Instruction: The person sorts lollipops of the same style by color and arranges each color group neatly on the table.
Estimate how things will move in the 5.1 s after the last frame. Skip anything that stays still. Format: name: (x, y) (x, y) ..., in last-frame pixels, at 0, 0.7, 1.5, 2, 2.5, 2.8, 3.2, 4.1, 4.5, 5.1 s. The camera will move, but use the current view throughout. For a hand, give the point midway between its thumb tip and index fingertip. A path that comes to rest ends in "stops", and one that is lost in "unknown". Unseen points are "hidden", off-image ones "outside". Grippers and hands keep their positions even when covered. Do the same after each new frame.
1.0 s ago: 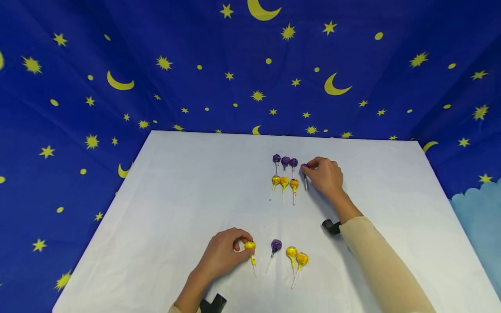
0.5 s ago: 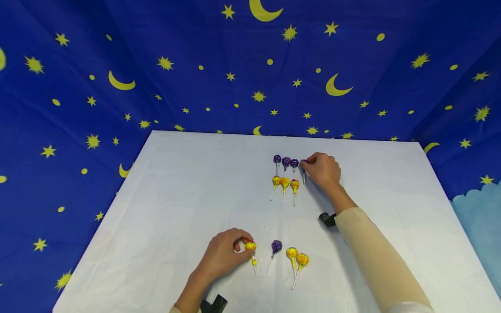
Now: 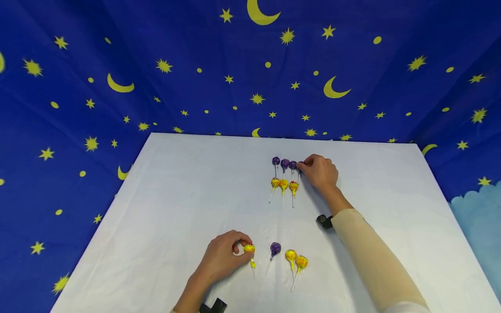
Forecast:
yellow lollipop: (250, 250) (250, 250) (250, 250) (251, 251) (251, 250) (250, 250) (251, 251) (252, 250) (252, 249) (256, 237)
left hand: (251, 250) (251, 250) (250, 251) (251, 251) (251, 250) (251, 250) (252, 251) (252, 250) (253, 249) (257, 238)
right hand: (301, 164) (305, 161) (306, 177) (302, 197) (300, 214) (298, 222) (294, 238) (290, 256) stops

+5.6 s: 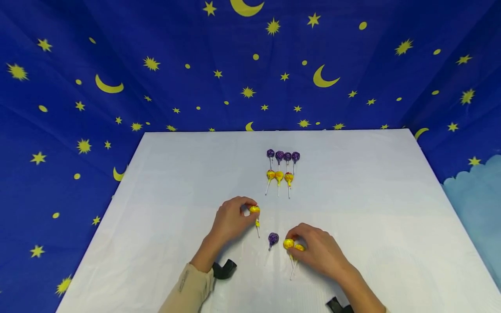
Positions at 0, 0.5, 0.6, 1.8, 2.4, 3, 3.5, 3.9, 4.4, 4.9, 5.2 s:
yellow lollipop: (255, 211) (260, 199) (259, 195) (262, 174) stops
left hand: (255, 210) (260, 198) (260, 193) (261, 172) (262, 172) (262, 171) (262, 182) (265, 200) (269, 220) (274, 235) (274, 239)

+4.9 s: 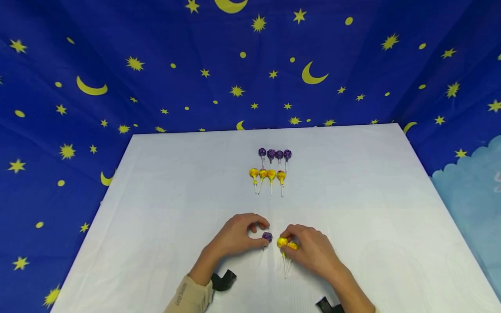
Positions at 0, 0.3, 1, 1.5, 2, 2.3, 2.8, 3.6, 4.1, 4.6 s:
yellow lollipop: (282, 243) (282, 243) (283, 239) (292, 226) (294, 215) (295, 210) (297, 206) (293, 190) (291, 182) (289, 178)
right hand: (280, 245) (280, 245) (281, 239) (290, 227) (293, 217) (294, 211) (295, 207) (291, 190) (289, 182) (288, 178)

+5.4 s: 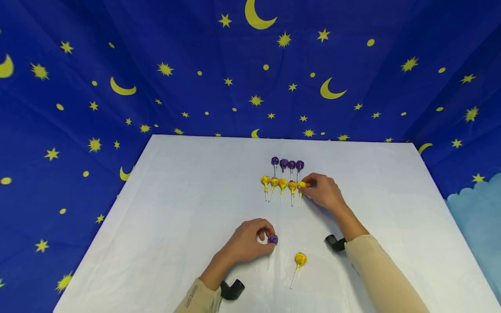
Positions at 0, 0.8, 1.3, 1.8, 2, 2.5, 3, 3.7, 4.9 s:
purple lollipop: (272, 240) (272, 221) (272, 220) (272, 218) (271, 215) (271, 202) (269, 188) (269, 169) (269, 161)
left hand: (272, 241) (272, 222) (272, 221) (271, 218) (270, 216) (270, 202) (269, 188) (268, 170) (265, 159)

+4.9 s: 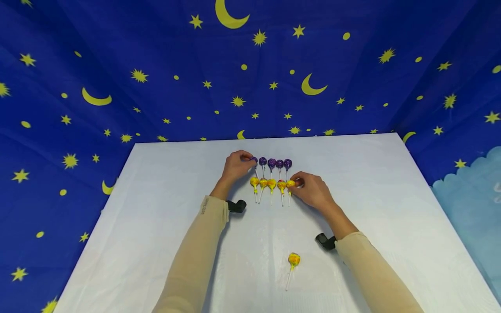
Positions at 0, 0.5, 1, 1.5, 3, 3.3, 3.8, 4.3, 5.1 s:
right hand: (288, 184) (288, 185) (288, 183) (289, 188) (286, 225) (288, 234) (290, 244) (291, 255) (290, 256)

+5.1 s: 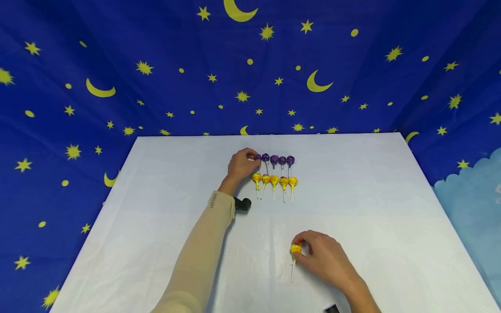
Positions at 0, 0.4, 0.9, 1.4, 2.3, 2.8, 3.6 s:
yellow lollipop: (295, 250) (297, 241) (299, 226) (301, 215) (302, 197) (304, 190) (301, 183)
right hand: (292, 252) (294, 241) (297, 226) (299, 215) (300, 195) (302, 189) (299, 183)

